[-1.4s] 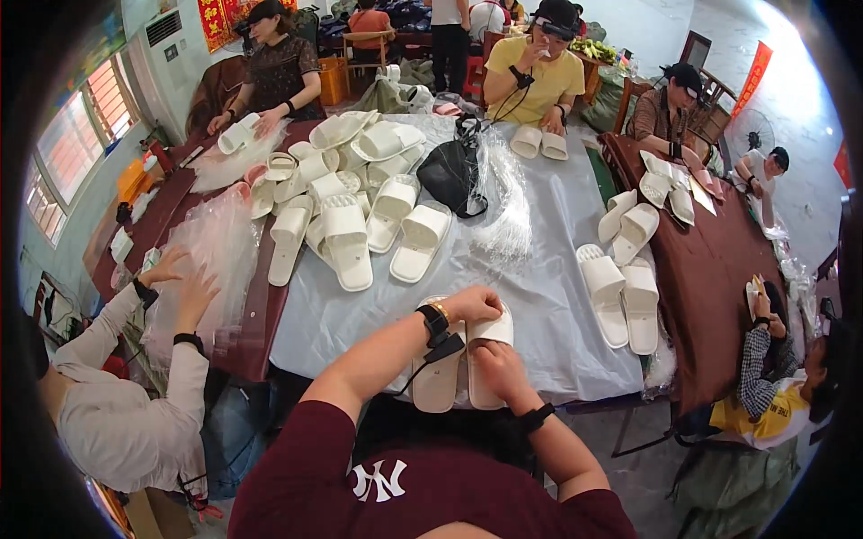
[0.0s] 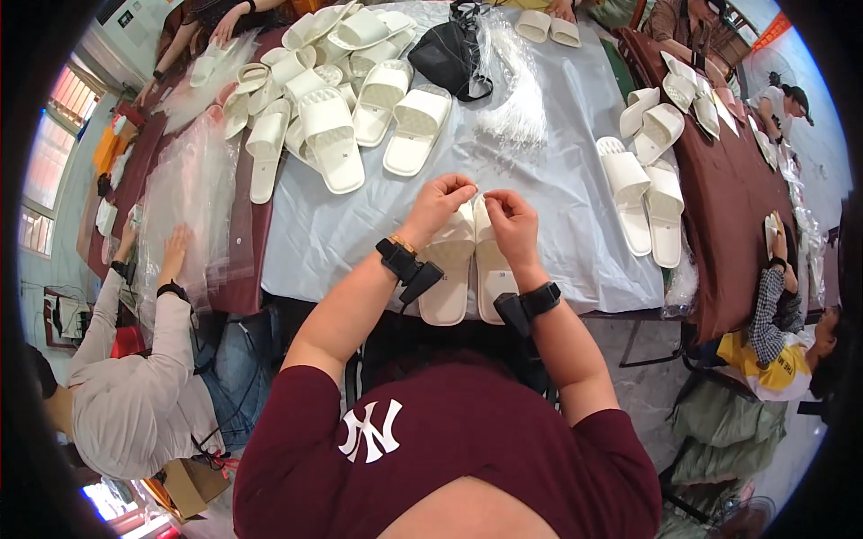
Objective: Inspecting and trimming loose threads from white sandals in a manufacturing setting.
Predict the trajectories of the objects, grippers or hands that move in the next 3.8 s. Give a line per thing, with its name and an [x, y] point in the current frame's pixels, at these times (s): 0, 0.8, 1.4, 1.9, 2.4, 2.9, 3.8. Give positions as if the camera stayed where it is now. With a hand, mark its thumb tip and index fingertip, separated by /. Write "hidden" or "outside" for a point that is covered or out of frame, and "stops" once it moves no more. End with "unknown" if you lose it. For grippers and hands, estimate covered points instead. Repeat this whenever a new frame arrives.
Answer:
left hand: [473, 189]/[476, 191] [476, 195]/[477, 196] [473, 193]/[476, 194] [475, 197]/[477, 198] [476, 207]/[474, 208] [476, 179]/[475, 183] [344, 178]/[341, 162]
right hand: [490, 200]/[488, 197] [490, 200]/[488, 197] [491, 205]/[489, 203] [490, 205]/[489, 204] [489, 209]/[490, 210] [517, 197]/[517, 187] [643, 194]/[653, 199]

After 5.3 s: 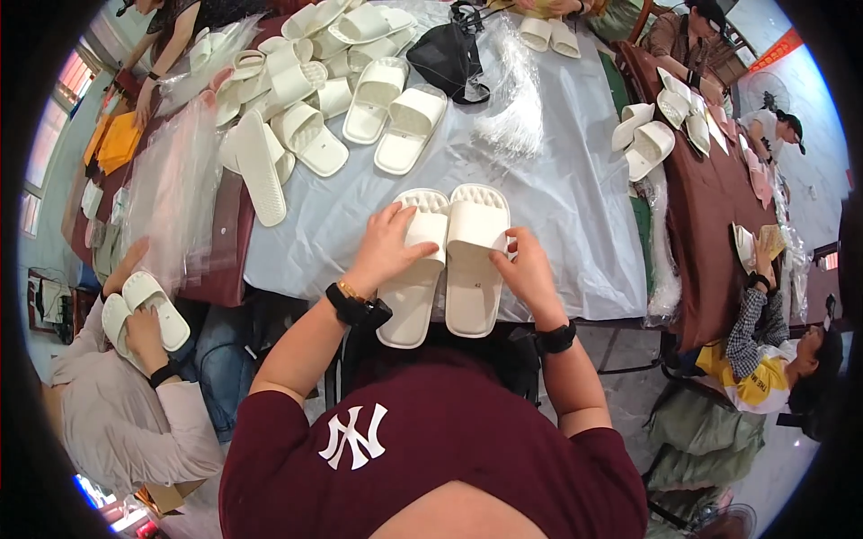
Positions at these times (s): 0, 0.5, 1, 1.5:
white slide sandal: [414, 267] [430, 262] [432, 260] [436, 260]
left hand: [433, 252]/[412, 208] [445, 253]/[426, 205] [443, 257]/[435, 215] [466, 250]/[465, 217]
right hand: [498, 253]/[511, 231] [527, 178]/[523, 160] [523, 182]/[523, 180] [531, 184]/[531, 179]

